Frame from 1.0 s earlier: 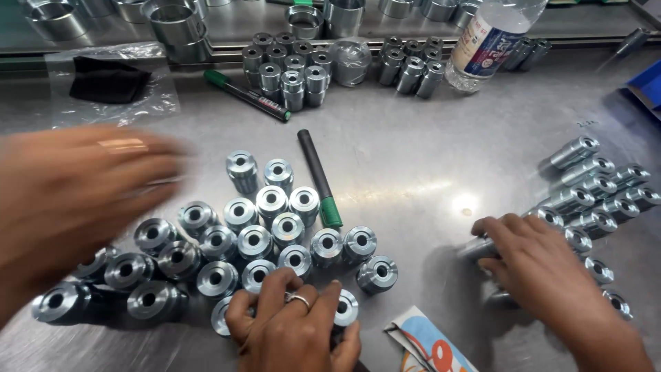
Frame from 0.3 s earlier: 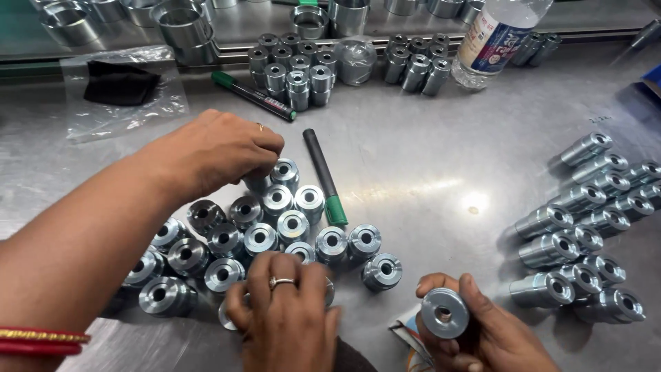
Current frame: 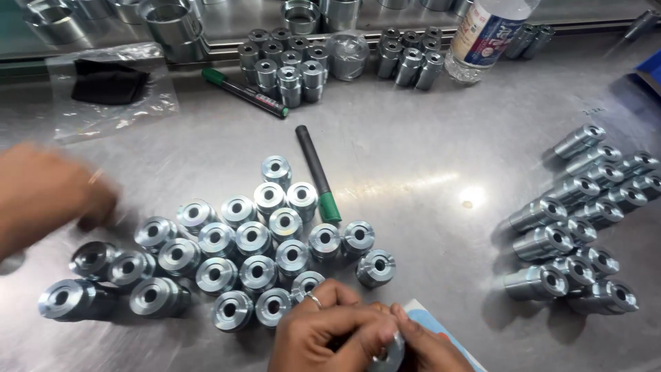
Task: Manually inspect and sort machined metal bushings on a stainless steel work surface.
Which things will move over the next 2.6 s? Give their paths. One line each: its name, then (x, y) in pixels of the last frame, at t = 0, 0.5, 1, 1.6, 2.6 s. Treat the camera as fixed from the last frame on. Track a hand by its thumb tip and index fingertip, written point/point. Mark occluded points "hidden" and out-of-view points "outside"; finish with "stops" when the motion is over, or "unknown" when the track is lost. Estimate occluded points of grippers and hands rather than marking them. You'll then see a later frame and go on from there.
machined steel bushing: (385, 351) (413, 330) (440, 323) (463, 317) (428, 334)
left hand: (397, 340)/(393, 315) (395, 356)/(390, 303) (378, 330)/(372, 323) (401, 350)/(401, 325) (409, 349)/(410, 307)
right hand: (415, 305)/(381, 312) (414, 347)/(420, 297) (384, 329)/(393, 286) (475, 305)/(469, 305) (453, 335)/(450, 308)

